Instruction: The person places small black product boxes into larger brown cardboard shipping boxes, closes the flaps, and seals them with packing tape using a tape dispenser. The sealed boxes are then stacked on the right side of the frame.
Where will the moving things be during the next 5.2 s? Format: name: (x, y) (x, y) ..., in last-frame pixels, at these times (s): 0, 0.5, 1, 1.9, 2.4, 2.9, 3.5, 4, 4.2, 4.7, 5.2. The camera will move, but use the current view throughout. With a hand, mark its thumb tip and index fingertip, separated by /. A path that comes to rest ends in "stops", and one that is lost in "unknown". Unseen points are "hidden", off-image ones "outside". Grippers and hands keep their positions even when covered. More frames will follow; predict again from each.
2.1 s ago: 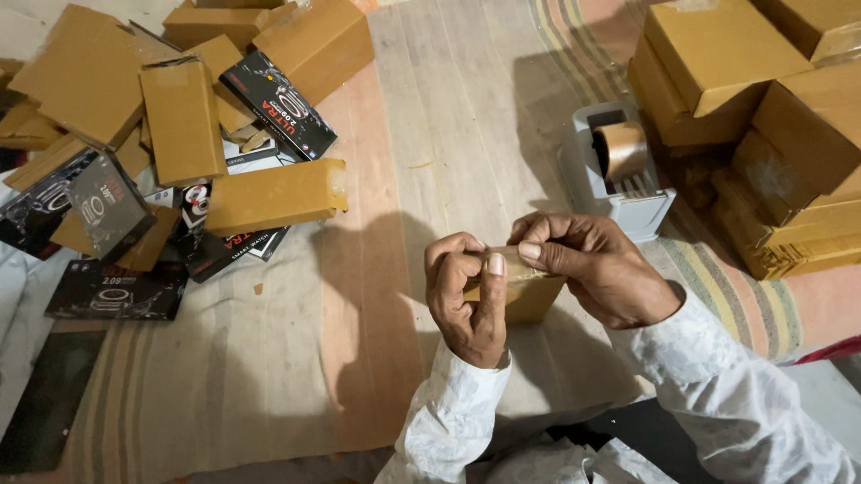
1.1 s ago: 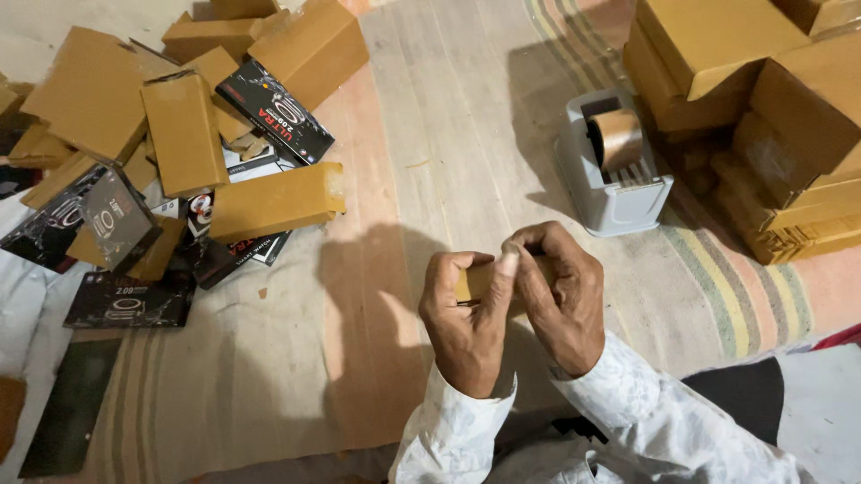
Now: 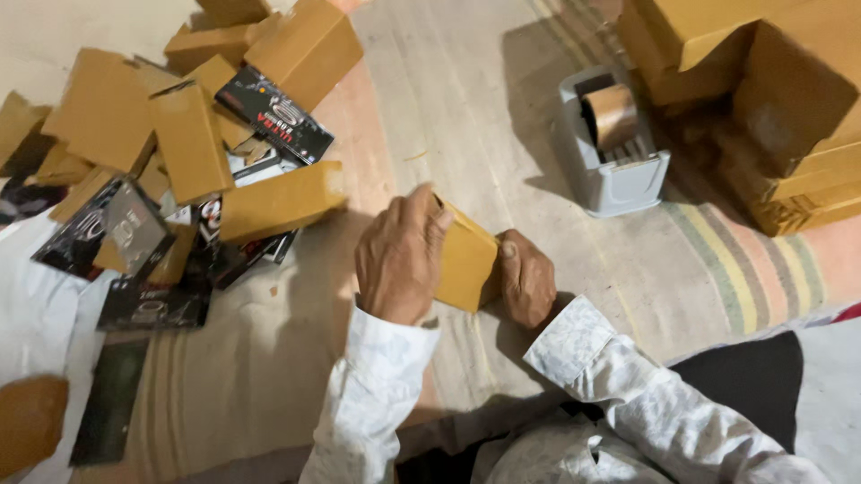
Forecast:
small brown cardboard box: (460, 258) (454, 276) (472, 268) (474, 258) (471, 256) (465, 260) (470, 229) (466, 232) (463, 230) (465, 230) (459, 235)
left hand: (450, 213)/(431, 188) (382, 235)/(388, 230) (429, 239)/(410, 240) (463, 243)/(443, 235) (457, 240)/(451, 238) (455, 239)/(446, 236) (466, 216)/(447, 206) (455, 209)/(441, 213) (452, 207)/(441, 210) (446, 217)/(442, 206) (443, 212)/(441, 212)
right hand: (510, 243)/(494, 250) (491, 224)/(506, 247) (456, 249)/(475, 226) (473, 248)/(496, 233) (467, 244)/(480, 227) (460, 251)/(475, 230) (472, 222)/(482, 194) (460, 210)/(481, 197) (458, 209)/(472, 196) (452, 219)/(455, 201) (450, 211)/(472, 198)

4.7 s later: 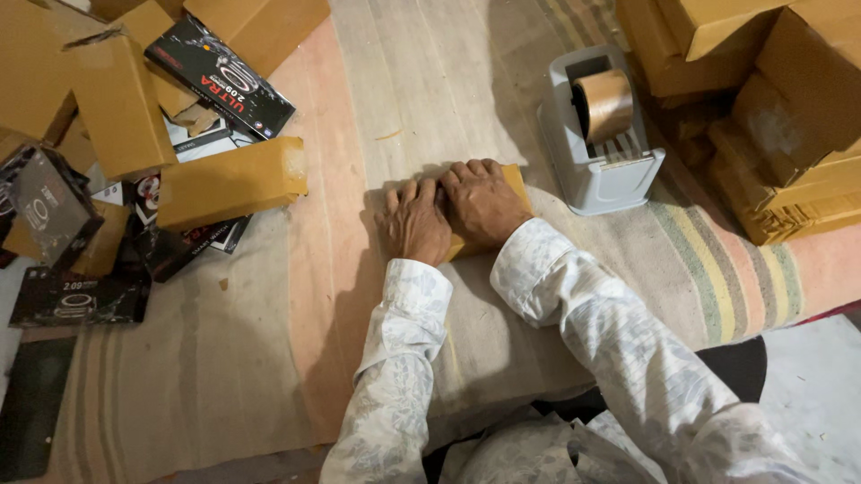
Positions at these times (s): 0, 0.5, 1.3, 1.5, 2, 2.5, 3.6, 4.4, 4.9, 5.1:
small brown cardboard box: (457, 215) (451, 220) (458, 217) (461, 216) (468, 230) (465, 240) (599, 218) hidden hidden hidden
left hand: (438, 200)/(434, 188) (436, 195)/(433, 194) (464, 261)/(437, 210) (462, 261)/(437, 212) (431, 210)/(414, 201) (453, 233)/(431, 202) (559, 348)/(479, 281) (497, 306)/(487, 286) (493, 302)/(484, 280) (380, 230)/(364, 198)
right hand: (444, 202)/(448, 183) (443, 194)/(468, 180) (484, 257)/(488, 192) (499, 257)/(489, 195) (497, 174)/(502, 166) (474, 216)/(484, 190) (640, 268)/(750, 171) unknown

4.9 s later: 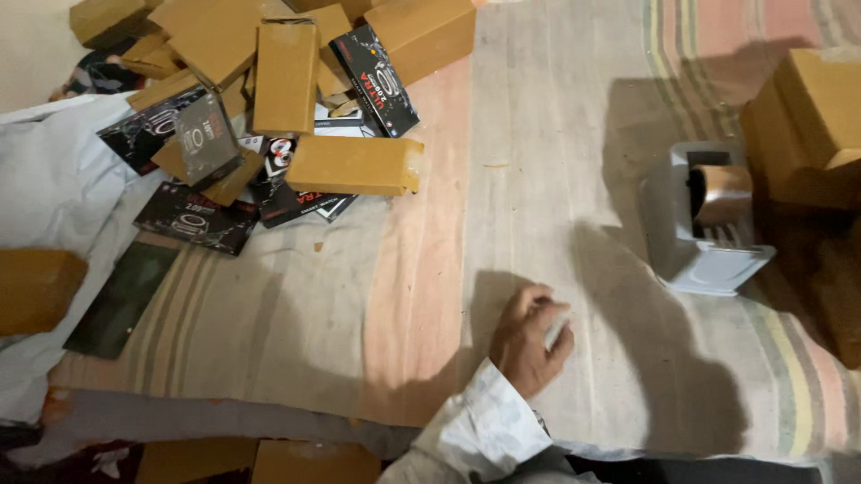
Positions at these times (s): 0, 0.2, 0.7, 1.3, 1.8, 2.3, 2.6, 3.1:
small brown cardboard box with open flap: (354, 165) (354, 165) (407, 185) (501, 251) (518, 267) (521, 265) (523, 260) (534, 272)
black Ultra product box: (303, 199) (303, 199) (303, 199) (303, 199) (303, 199) (327, 189) (341, 193) (725, 251)
left hand: (564, 325)/(560, 303) (471, 233)/(468, 199) (446, 202)/(458, 169) (470, 247)/(443, 217) (450, 247)/(443, 251) (374, 201)/(347, 153) (386, 203)/(371, 167) (616, 296)/(635, 265)
right hand: (760, 320)/(760, 299) (594, 337)/(592, 322) (577, 340)/(582, 324) (592, 316)/(603, 294) (595, 269)/(605, 250) (595, 282)/(596, 267) (596, 278)/(593, 263) (652, 282)/(629, 280)

